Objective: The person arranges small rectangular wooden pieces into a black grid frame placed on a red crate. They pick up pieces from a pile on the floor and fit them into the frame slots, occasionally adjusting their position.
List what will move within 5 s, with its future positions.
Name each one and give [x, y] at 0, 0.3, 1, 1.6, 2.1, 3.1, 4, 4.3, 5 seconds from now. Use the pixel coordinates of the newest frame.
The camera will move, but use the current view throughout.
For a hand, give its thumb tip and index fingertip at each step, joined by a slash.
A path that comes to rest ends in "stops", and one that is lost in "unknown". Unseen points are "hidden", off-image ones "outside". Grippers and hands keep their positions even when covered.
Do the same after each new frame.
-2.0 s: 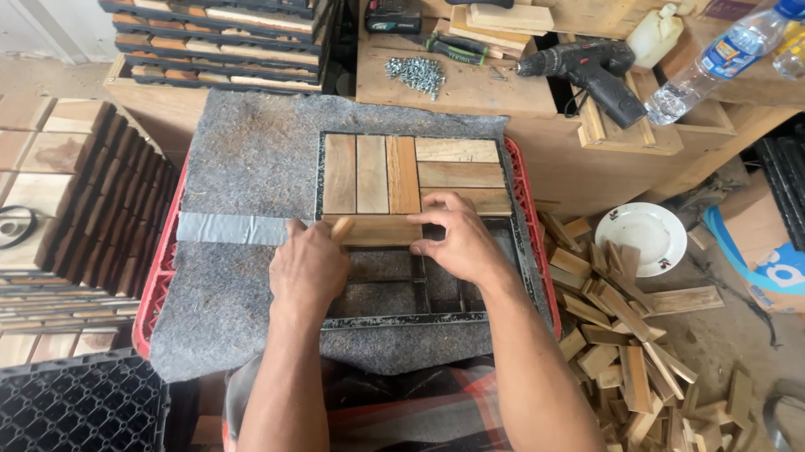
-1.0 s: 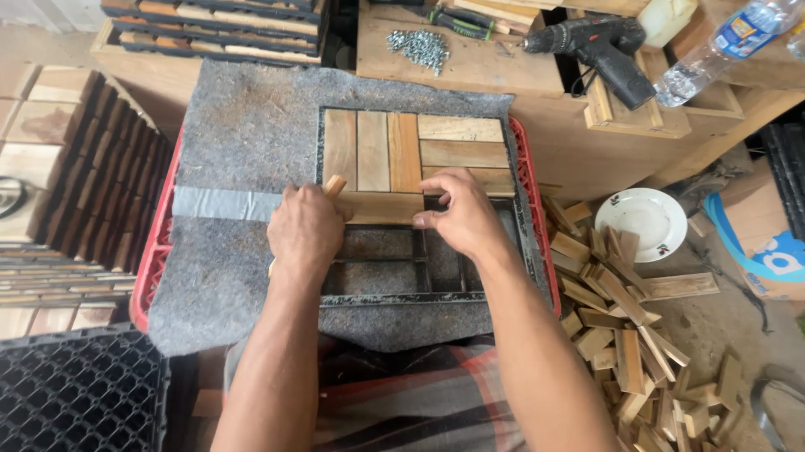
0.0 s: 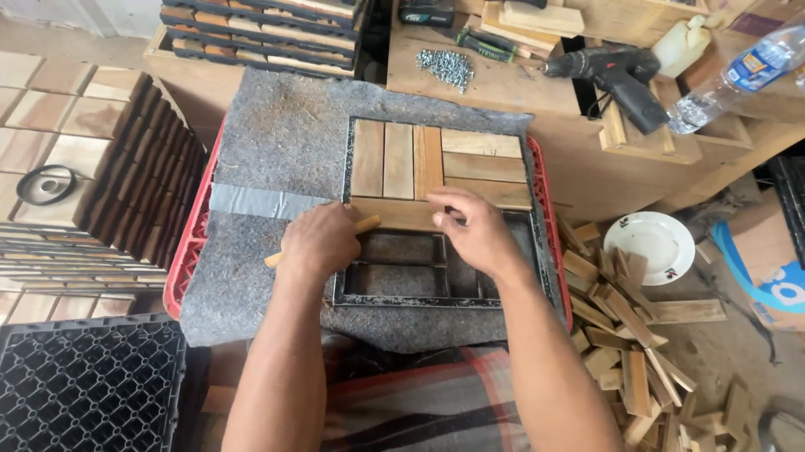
orange-brown wooden slat: [361, 226] [353, 221] [420, 244] [384, 247] [394, 249] [393, 248] [399, 254] outside hidden
left hand: [344, 236]/[354, 229] [349, 237]/[354, 225] [393, 253]/[400, 247] [366, 253]/[355, 239] [350, 262]/[354, 252] [318, 276]/[355, 240] [366, 271]/[359, 239] outside [254, 397]/[256, 379]
right hand: [438, 221]/[428, 200] [430, 228]/[447, 204] [467, 236]/[471, 198] [405, 266]/[399, 256] [437, 270]/[449, 247] [434, 268]/[427, 232] [439, 281]/[437, 232] outside/[260, 440] outside/[444, 395]

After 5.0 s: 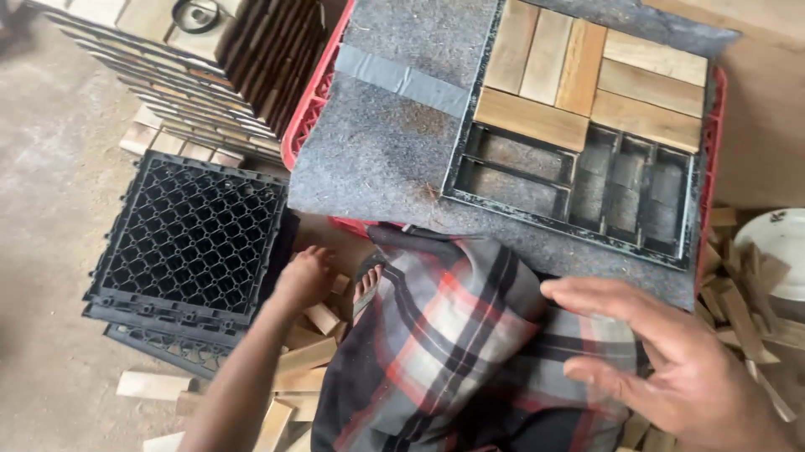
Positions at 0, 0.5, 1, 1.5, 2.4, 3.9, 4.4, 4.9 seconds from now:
left hand: [330, 268]/[333, 254] [324, 371]/[316, 352] [321, 436]/[317, 398] outside/[306, 423] [451, 330]/[450, 300] outside outside outside
right hand: [574, 368]/[553, 293] [508, 354]/[492, 292] [246, 414]/[228, 382] [273, 393]/[257, 364] outside/[775, 431] outside outside outside

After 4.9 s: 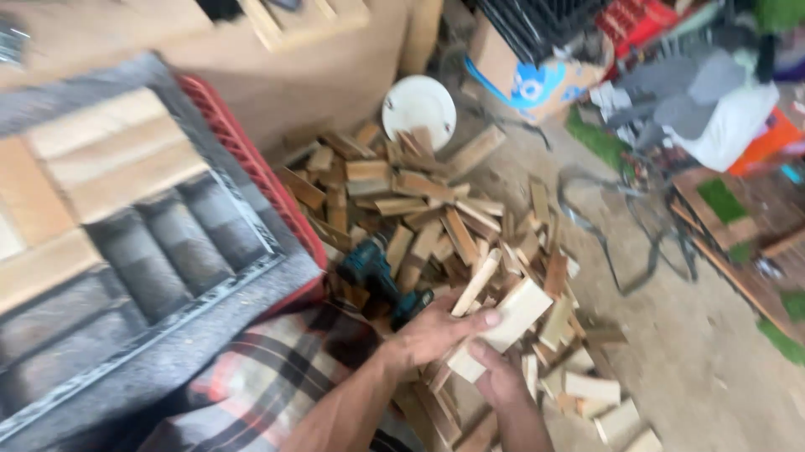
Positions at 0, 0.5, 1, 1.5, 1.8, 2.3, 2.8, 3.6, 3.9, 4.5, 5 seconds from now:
pale wooden slat: [503, 329] [329, 268] [83, 293] [33, 320] outside [17, 312] outside [80, 255] [116, 253] [105, 256] [98, 266]
bunch of wooden slats: [474, 289] [209, 302] outside outside outside outside outside outside outside outside outside
left hand: [498, 313]/[487, 299] [240, 287]/[249, 271] outside outside outside outside outside outside outside outside outside
right hand: [476, 344]/[475, 314] [298, 308]/[288, 217] [45, 293]/[54, 225] [68, 304]/outside [33, 347]/outside [76, 323]/[53, 296] outside [91, 307]/[106, 239] [108, 304]/[142, 253] [84, 300]/[129, 253] [129, 319]/[122, 275]

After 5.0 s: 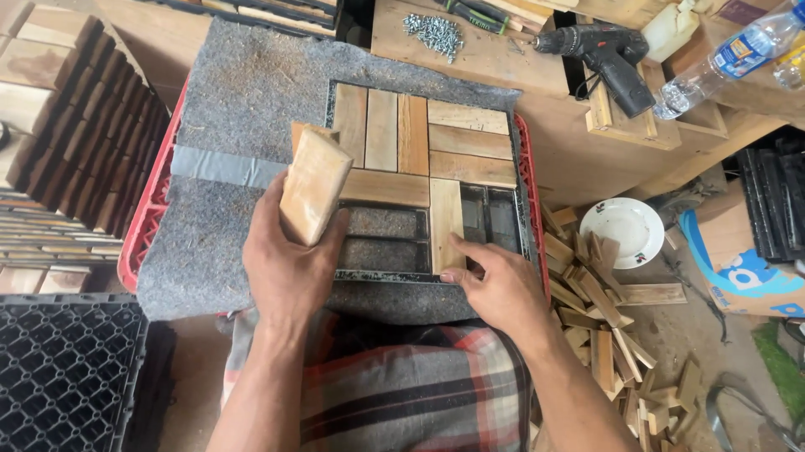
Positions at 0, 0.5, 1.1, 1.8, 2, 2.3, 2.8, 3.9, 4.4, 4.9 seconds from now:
pale wooden slat: [447, 226] [391, 281] hidden hidden hidden hidden hidden hidden hidden hidden
bunch of wooden slats: [314, 186] [210, 144] [346, 214] [357, 226] [355, 226] [350, 227] [358, 228] [355, 229] [369, 227] [380, 219]
beige streaked wooden slat: hidden hidden hidden [494, 215] [488, 212] [479, 231] [452, 219] [449, 221] [447, 225] [448, 228]
left hand: [346, 214]/[284, 171] [276, 165]/[239, 130] [372, 242]/[390, 207] [394, 209]/[373, 205] [391, 210]/[374, 206] [384, 209]/[369, 208] [389, 207]/[375, 207] [392, 212]/[373, 207] [407, 209]/[391, 203] [419, 206]/[410, 197]
right hand: [442, 273]/[449, 240] [431, 343]/[425, 295] [392, 304]/[411, 255] [515, 264]/[515, 239] [510, 260]/[504, 232] [508, 218]/[526, 199] [432, 245]/[453, 219] [450, 278]/[456, 236] [435, 244]/[455, 213] [472, 255]/[466, 226]

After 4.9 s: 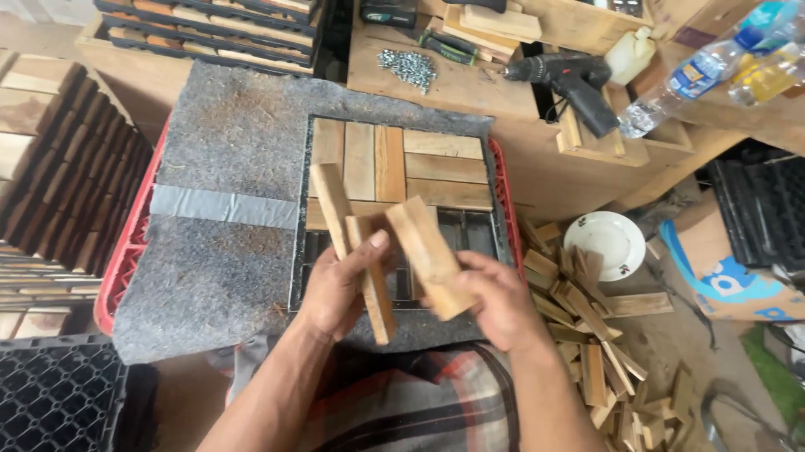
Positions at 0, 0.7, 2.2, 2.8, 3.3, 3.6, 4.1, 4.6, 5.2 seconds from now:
bunch of wooden slats: [355, 249] [343, 246] [259, 205] [310, 247] hidden hidden hidden hidden hidden
light orange wooden slat: [430, 257] [458, 254] [456, 261] hidden hidden hidden hidden hidden hidden
orange grained wooden slat: hidden hidden hidden hidden [492, 266] [513, 257] [491, 250] [456, 249] [459, 248]
light tan wooden slat: hidden hidden hidden hidden [357, 222] [378, 220] stops
left hand: [390, 236]/[385, 225] [380, 231]/[370, 217] [301, 192]/[303, 183] [332, 230]/[363, 205] [414, 236]/[416, 233] [411, 261]/[411, 247] stops
right hand: [447, 279]/[442, 250] [451, 250]/[465, 229] [489, 271]/[466, 257] [364, 367]/[387, 325] [518, 288]/[499, 272] [525, 285]/[512, 265] [470, 270]/[495, 254] [458, 300]/[450, 270] [451, 304]/[463, 266]

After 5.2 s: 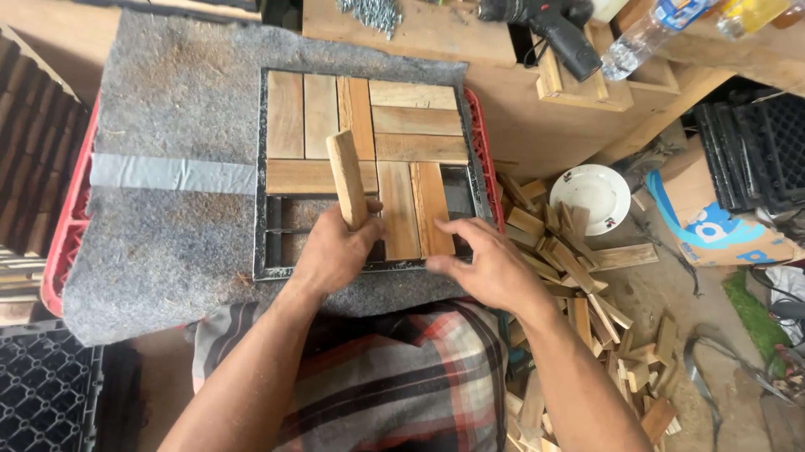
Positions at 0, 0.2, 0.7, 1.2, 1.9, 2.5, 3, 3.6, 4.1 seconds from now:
orange grained wooden slat: [433, 208] [433, 207] outside hidden hidden hidden hidden hidden hidden
light tan wooden slat: [348, 182] [321, 177] [19, 132] [409, 227] [468, 206] [461, 207] [470, 227] [476, 206] [476, 206]
left hand: [383, 227]/[384, 210] [370, 200]/[364, 231] outside/[155, 79] [420, 256]/[437, 207] [414, 252]/[411, 215] [432, 268]/[428, 220] [460, 217]/[488, 188] [497, 243]/[483, 188] [611, 393]/[604, 354]
right hand: [426, 266]/[438, 227] [422, 252]/[441, 225] outside [399, 298]/[426, 248] [461, 244]/[468, 221] [487, 255]/[462, 232] [483, 233]/[485, 198] [567, 293]/[577, 264] [552, 417]/[575, 408]

